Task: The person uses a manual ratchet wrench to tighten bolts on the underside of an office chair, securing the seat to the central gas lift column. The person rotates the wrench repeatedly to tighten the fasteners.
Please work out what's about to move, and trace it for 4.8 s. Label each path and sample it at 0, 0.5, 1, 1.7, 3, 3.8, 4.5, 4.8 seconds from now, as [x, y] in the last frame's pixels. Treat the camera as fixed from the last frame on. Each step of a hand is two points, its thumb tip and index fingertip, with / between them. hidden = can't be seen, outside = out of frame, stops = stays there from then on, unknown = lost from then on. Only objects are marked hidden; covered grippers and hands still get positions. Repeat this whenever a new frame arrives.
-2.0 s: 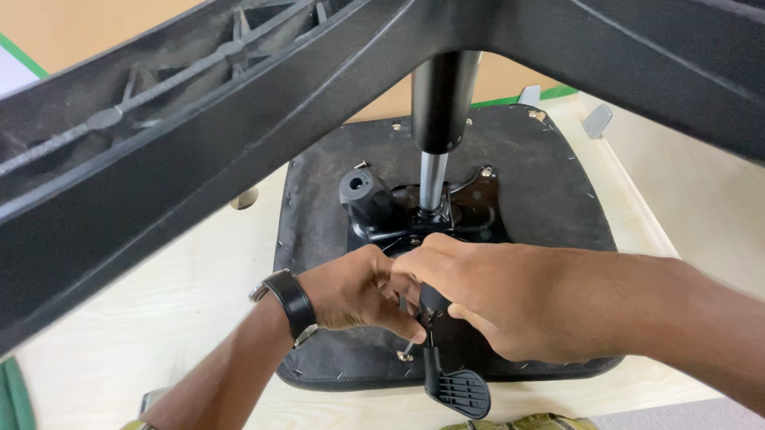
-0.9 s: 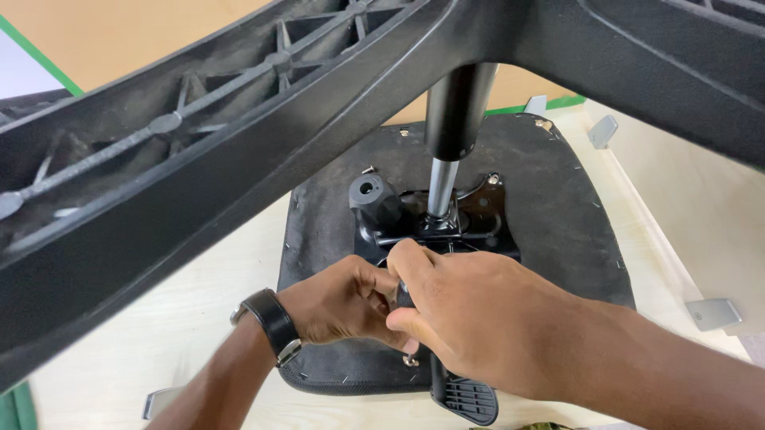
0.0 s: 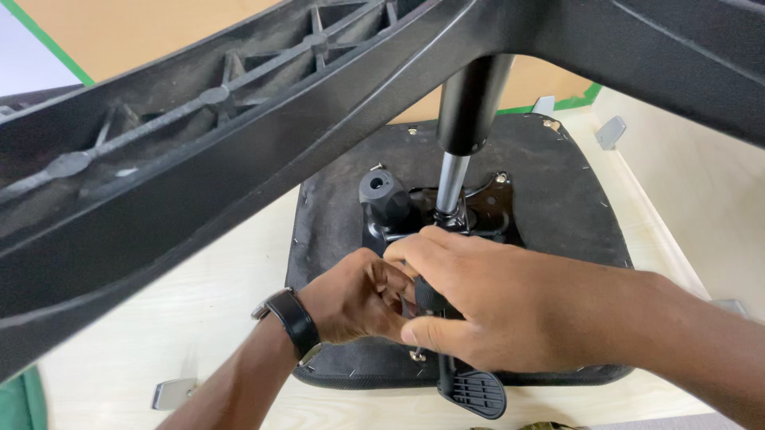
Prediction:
black-handled screwdriver: [428, 301] [425, 288] [412, 280] [407, 316] [407, 296] [411, 320] [418, 287] [410, 280]
left hand: [424, 344]/[420, 326] [436, 321]/[411, 310] [421, 328]/[410, 309] [404, 348]/[402, 334] [407, 334]/[412, 310] [406, 341]/[412, 325] [436, 329]/[418, 311] [433, 339]/[438, 303]
right hand: [416, 333]/[406, 277] [398, 277]/[454, 287] [403, 306]/[430, 280] [434, 337]/[376, 312] [389, 314]/[415, 297] [466, 322]/[413, 339] [398, 274]/[452, 283] [396, 301]/[426, 277]

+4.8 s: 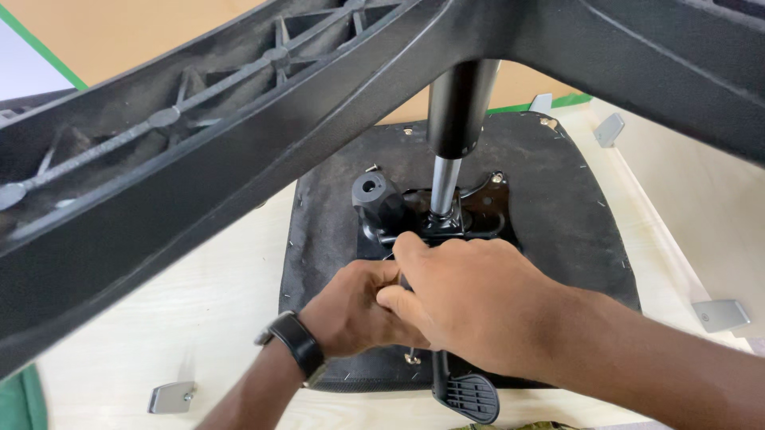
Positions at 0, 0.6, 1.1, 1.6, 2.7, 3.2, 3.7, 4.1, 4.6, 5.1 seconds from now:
black-handled screwdriver: [405, 284] [409, 291] [412, 297] [414, 300] [403, 332] [406, 284] [408, 294] [407, 302] [406, 313] [404, 325]
left hand: [429, 342]/[434, 306] [390, 358]/[402, 341] [409, 325]/[411, 312] [444, 323]/[416, 305] [398, 355]/[404, 340] [413, 337]/[410, 318] [429, 333]/[430, 300] [417, 330]/[413, 297] [395, 357]/[401, 336] [403, 358]/[401, 331]
right hand: [391, 306]/[421, 280] [439, 361]/[403, 357] [385, 326]/[391, 298] [403, 265]/[432, 286] [431, 351]/[389, 350] [372, 290]/[412, 288] [390, 269]/[434, 286] [384, 297]/[405, 277] [411, 354]/[411, 348] [448, 337]/[392, 345]

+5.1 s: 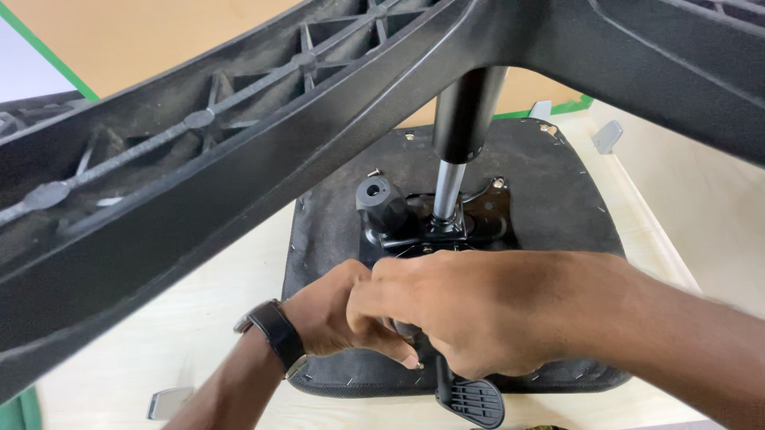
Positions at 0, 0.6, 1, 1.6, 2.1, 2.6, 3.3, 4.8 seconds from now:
black-handled screwdriver: [406, 330] hidden hidden [394, 326] [407, 301] [405, 267] [392, 280] [430, 307]
left hand: [405, 363]/[402, 336] [439, 333]/[426, 295] [402, 361]/[405, 325] [396, 360]/[394, 346] [410, 339]/[402, 323] [434, 316]/[400, 302] [405, 337]/[420, 308] [424, 349]/[429, 330]
right hand: [452, 343]/[395, 351] [383, 304]/[425, 286] [359, 341]/[386, 316] [399, 356]/[411, 333] [420, 329]/[393, 285] [388, 276]/[442, 291] [380, 304]/[423, 292] [416, 347]/[430, 306]

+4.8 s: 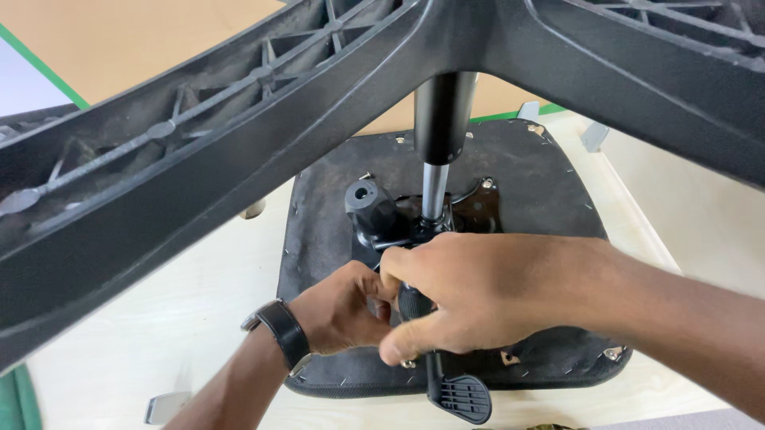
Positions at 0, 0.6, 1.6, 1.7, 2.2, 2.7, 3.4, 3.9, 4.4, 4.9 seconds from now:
black-handled screwdriver: [414, 306] [380, 313] [397, 321] [402, 317] [400, 286] [392, 302] [383, 338] [393, 304] [395, 298] [367, 332]
left hand: [410, 347]/[415, 329] [424, 347]/[411, 314] [389, 357]/[386, 344] [392, 353]/[392, 337] [413, 333]/[402, 306] [417, 345]/[405, 322] [392, 368]/[400, 346] [405, 351]/[395, 333] [425, 317]/[409, 305] [381, 371]/[396, 334]
right hand: [397, 344]/[413, 304] [374, 294]/[411, 293] [438, 325]/[409, 339] [437, 323]/[393, 347] [365, 292]/[412, 286] [379, 293]/[426, 295] [395, 364]/[381, 359] [398, 329]/[415, 303] [357, 275]/[413, 280] [387, 357]/[389, 327]

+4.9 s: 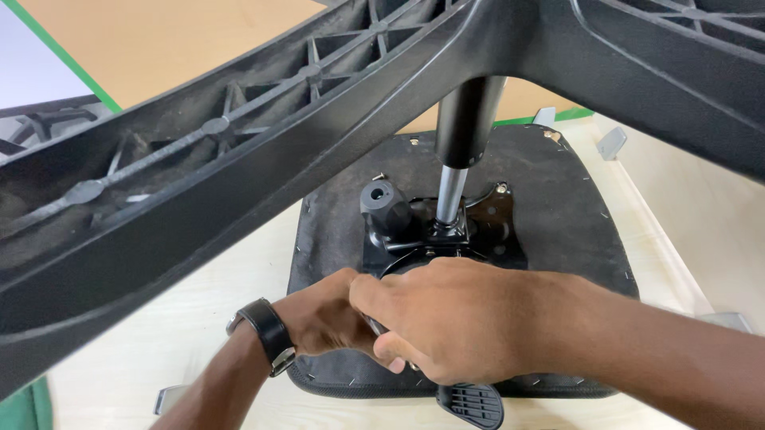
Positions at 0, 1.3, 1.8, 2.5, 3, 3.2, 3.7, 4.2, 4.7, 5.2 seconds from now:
black-handled screwdriver: [379, 327] [409, 306] [408, 304] [406, 302] [411, 311] [401, 314] [412, 304] [423, 294] [408, 278] [404, 317]
left hand: [391, 367]/[406, 331] [449, 343]/[438, 320] [391, 361]/[403, 340] [416, 350]/[403, 330] [443, 334]/[410, 320] [420, 367]/[435, 336] [400, 369]/[412, 356] [424, 341]/[417, 323] [429, 339]/[440, 303] [398, 357]/[406, 337]
right hand: [401, 354]/[403, 323] [409, 281]/[443, 295] [413, 368]/[407, 339] [405, 332]/[424, 303] [396, 288]/[449, 301] [385, 332]/[408, 301] [416, 378]/[416, 359] [430, 331]/[441, 290] [400, 296]/[431, 277] [425, 340]/[395, 322]

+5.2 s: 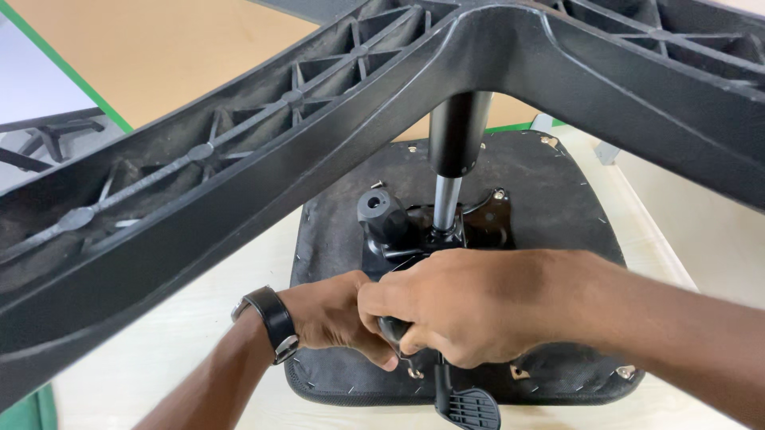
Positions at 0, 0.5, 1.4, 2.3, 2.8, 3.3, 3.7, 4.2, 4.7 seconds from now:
black-handled screwdriver: [396, 328] [412, 289] hidden [402, 321] [408, 319] [420, 316] [389, 315] [391, 327] [392, 340]
left hand: [391, 368]/[400, 348] [414, 341]/[393, 326] [379, 357]/[383, 344] [399, 352]/[392, 334] [409, 357]/[420, 329] [442, 341]/[417, 320] [413, 359]/[416, 335] [378, 378]/[380, 369] [410, 367]/[396, 343]
right hand: [414, 351]/[385, 334] [397, 312]/[439, 288] [368, 361]/[388, 326] [389, 347]/[376, 314] [455, 320]/[416, 305] [396, 285]/[448, 294] [392, 335]/[404, 311] [421, 388]/[379, 380] [420, 341]/[379, 334]

